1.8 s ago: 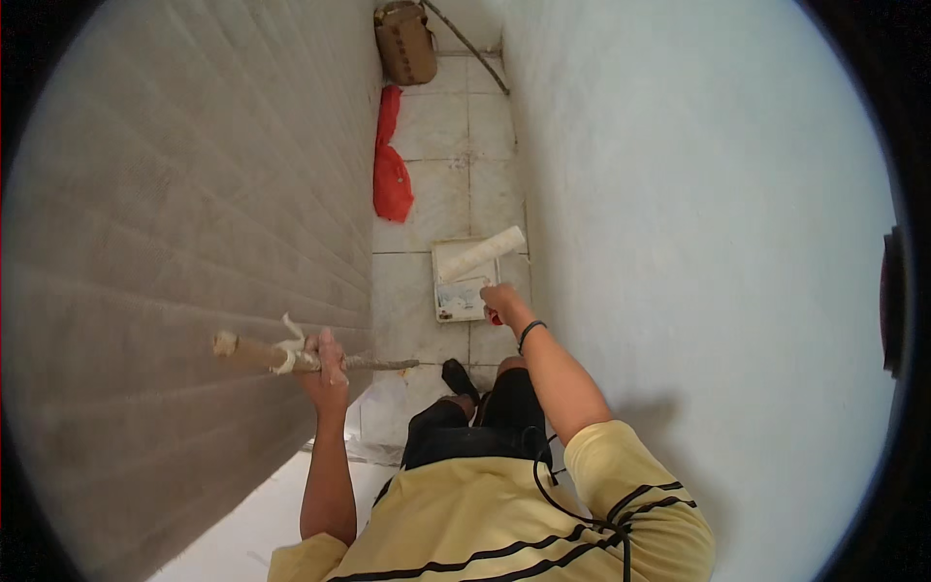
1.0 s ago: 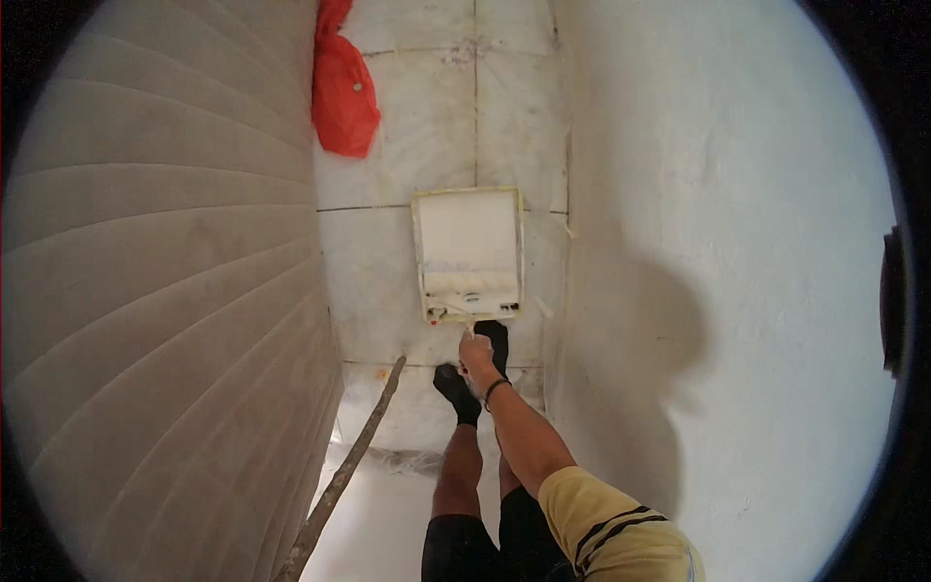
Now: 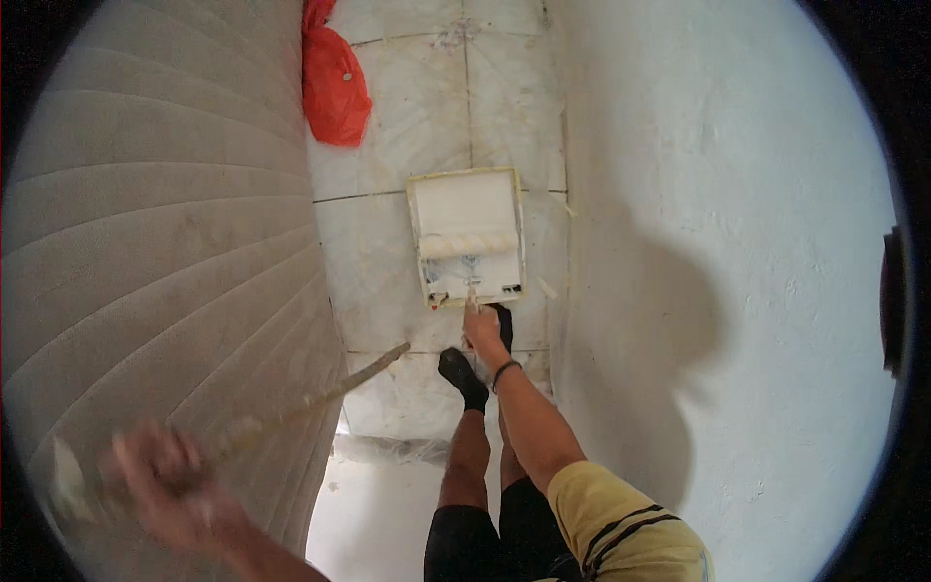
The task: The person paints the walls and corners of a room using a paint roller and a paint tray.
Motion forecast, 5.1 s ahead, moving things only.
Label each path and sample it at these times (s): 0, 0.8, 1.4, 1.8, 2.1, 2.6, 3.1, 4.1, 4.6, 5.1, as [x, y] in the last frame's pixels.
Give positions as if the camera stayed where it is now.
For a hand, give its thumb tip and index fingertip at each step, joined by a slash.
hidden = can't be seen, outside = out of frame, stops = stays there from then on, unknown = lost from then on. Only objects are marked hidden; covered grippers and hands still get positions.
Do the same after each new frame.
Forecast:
paint roller with red handle: [468, 247] [469, 271] [475, 247] [477, 275] [469, 248] [475, 277] [445, 278] [475, 262] [475, 270] [480, 288]
wooden stick with tied cloth strip: [284, 416] [344, 199] [393, 208] [385, 283] stops
left hand: [135, 458]/[131, 426] [368, 198]/[355, 189] [398, 238]/[387, 222] [404, 294]/[383, 277] [411, 382]/[393, 367] [428, 415]/[412, 400] [446, 421]/[433, 404] [439, 429]/[424, 412] unknown
right hand: [468, 301]/[467, 318] [471, 328]/[470, 344] [473, 320]/[472, 332] [481, 338]/[482, 353] [472, 315]/[472, 331] [475, 333]/[474, 352] [480, 330]/[481, 337] [473, 328]/[475, 340] [474, 331]/[474, 346] [480, 351]/[479, 366]

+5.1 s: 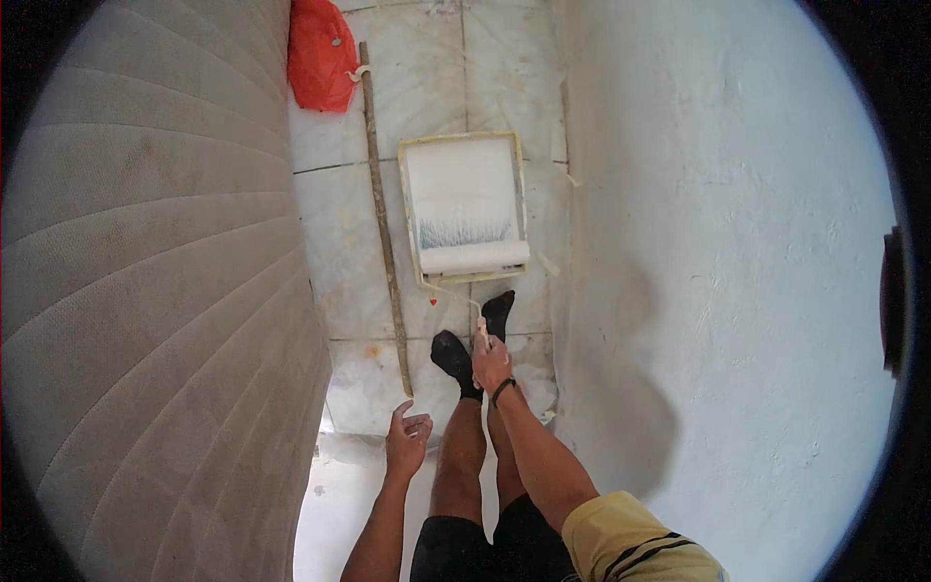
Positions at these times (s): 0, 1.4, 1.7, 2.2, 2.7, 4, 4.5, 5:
paint roller with red handle: [476, 259] [469, 226] [473, 264] [470, 219] [475, 228] [461, 216] [469, 236] [467, 242]
right hand: [478, 331]/[477, 348] [467, 298]/[475, 309] [475, 336]/[476, 350] [470, 280]/[468, 304] [472, 291]/[474, 309] [467, 283]/[474, 291] [470, 304]/[474, 319] [475, 315]/[475, 333]

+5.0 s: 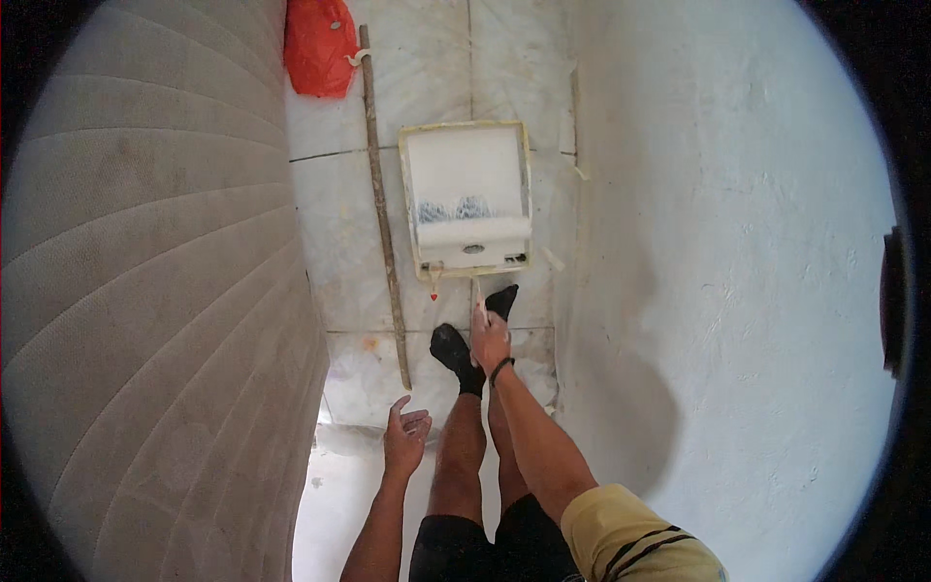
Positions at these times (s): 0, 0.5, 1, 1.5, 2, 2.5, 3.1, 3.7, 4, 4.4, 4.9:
paint roller with red handle: [474, 233] [481, 226] [480, 225] [490, 252] [478, 220] [476, 204] [476, 224] [467, 199] [469, 246] [473, 211] [465, 185]
right hand: [480, 309]/[480, 327] [479, 296]/[479, 312] [479, 295]/[479, 313] [492, 321]/[494, 339] [477, 284]/[473, 306] [475, 272]/[476, 290] [482, 294]/[486, 315] [470, 270]/[468, 285] [474, 307]/[477, 325] [476, 287]/[487, 294] [465, 260]/[463, 280]

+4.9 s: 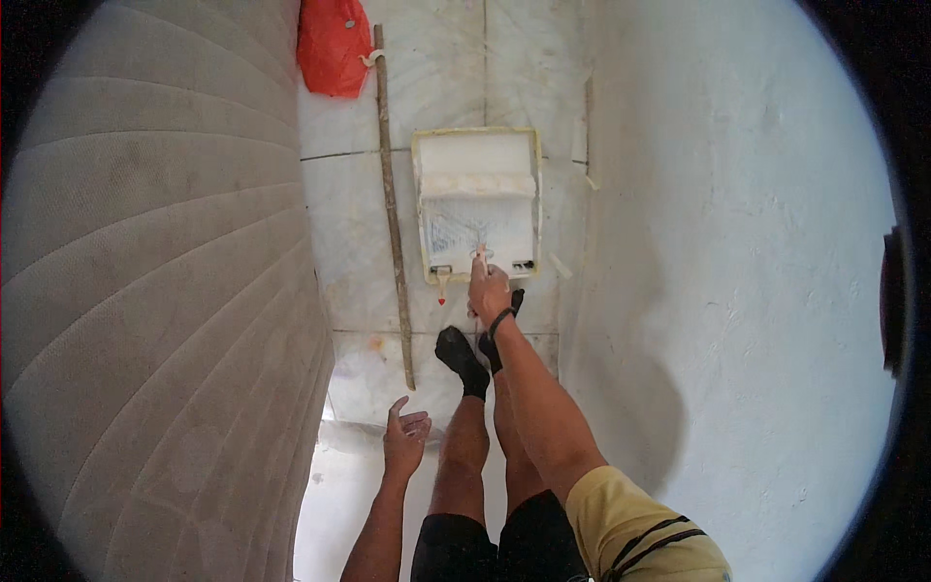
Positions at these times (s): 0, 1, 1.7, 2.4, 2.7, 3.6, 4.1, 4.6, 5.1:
paint roller with red handle: [479, 188] [491, 241] [508, 268] [486, 362] [422, 493] [550, 576] [552, 517] [542, 442] [537, 452]
left hand: [428, 423]/[407, 400] [434, 425]/[413, 403] [423, 462]/[399, 438] [449, 563]/[424, 551] [492, 568]/[472, 559] [535, 559]/[514, 546] [534, 507]/[544, 484] [617, 444]/[620, 417] [607, 470]/[608, 454]
right hand: [476, 262]/[473, 282] [491, 312]/[490, 338] [512, 317]/[515, 341] [535, 359]/[558, 366] [460, 466]/[484, 461] [548, 567]/[549, 564] [566, 505]/[551, 487] [552, 409]/[543, 405] [554, 418]/[547, 420]

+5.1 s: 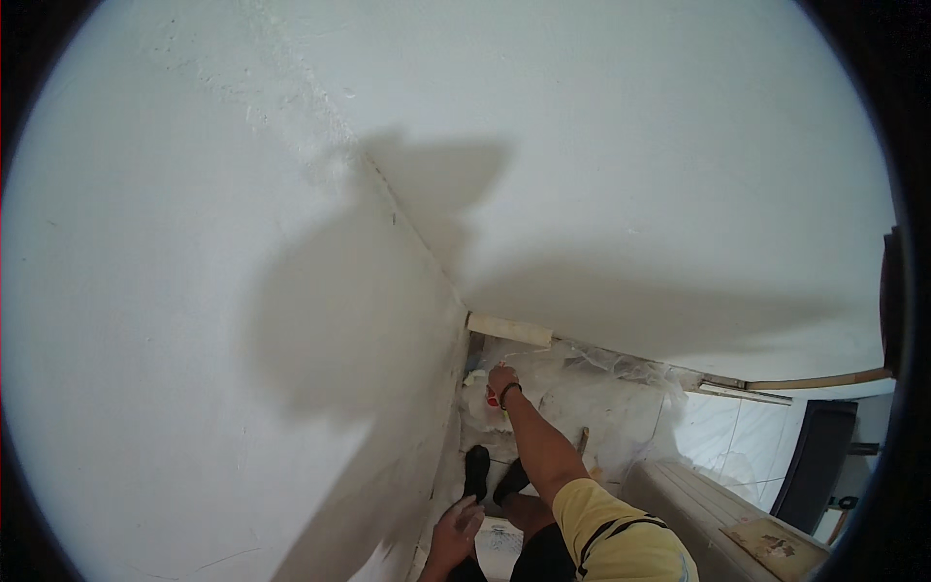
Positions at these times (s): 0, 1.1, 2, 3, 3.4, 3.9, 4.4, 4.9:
paint roller with red handle: [511, 332] [505, 329] [514, 297] [509, 142] [515, 262] [540, 298] [488, 275] [545, 138]
left hand: [482, 514]/[473, 498] [469, 500]/[460, 479] [467, 486]/[454, 462] [459, 533]/[439, 480] [438, 533]/[416, 489] [469, 547]/[446, 505] [433, 525]/[415, 487] [440, 526]/[435, 468]
right hand: [491, 386]/[497, 378] [481, 391]/[487, 383] [478, 362]/[474, 374] [431, 385]/[435, 429] [478, 338]/[473, 348] [507, 344]/[506, 343] [457, 373]/[462, 371] [466, 380]/[489, 392]

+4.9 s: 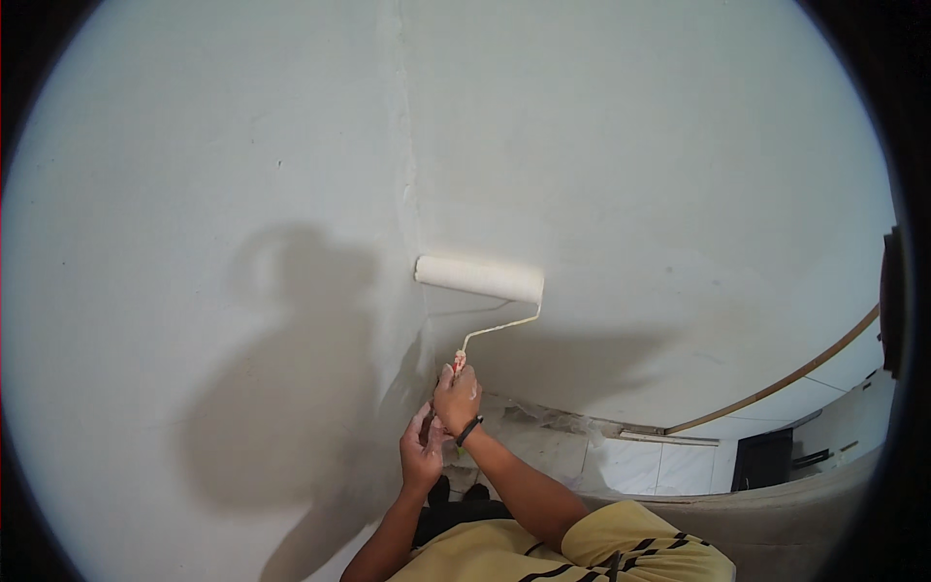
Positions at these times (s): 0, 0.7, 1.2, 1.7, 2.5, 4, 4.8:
paint roller with red handle: [480, 279] [485, 223] [514, 35] [484, 233] [498, 146] outside [474, 320]
left hand: [437, 421]/[433, 403] [427, 447]/[414, 425] [423, 442]/[411, 421] [420, 447]/[408, 427] [418, 460]/[412, 440] [439, 445]/[424, 418] [442, 452]/[426, 429]
right hand: [447, 365]/[454, 375] [449, 340]/[458, 346] [463, 194]/[470, 216] [455, 326]/[461, 332] [460, 267]/[467, 279] [481, 25]/[490, 41] [455, 363]/[458, 354]

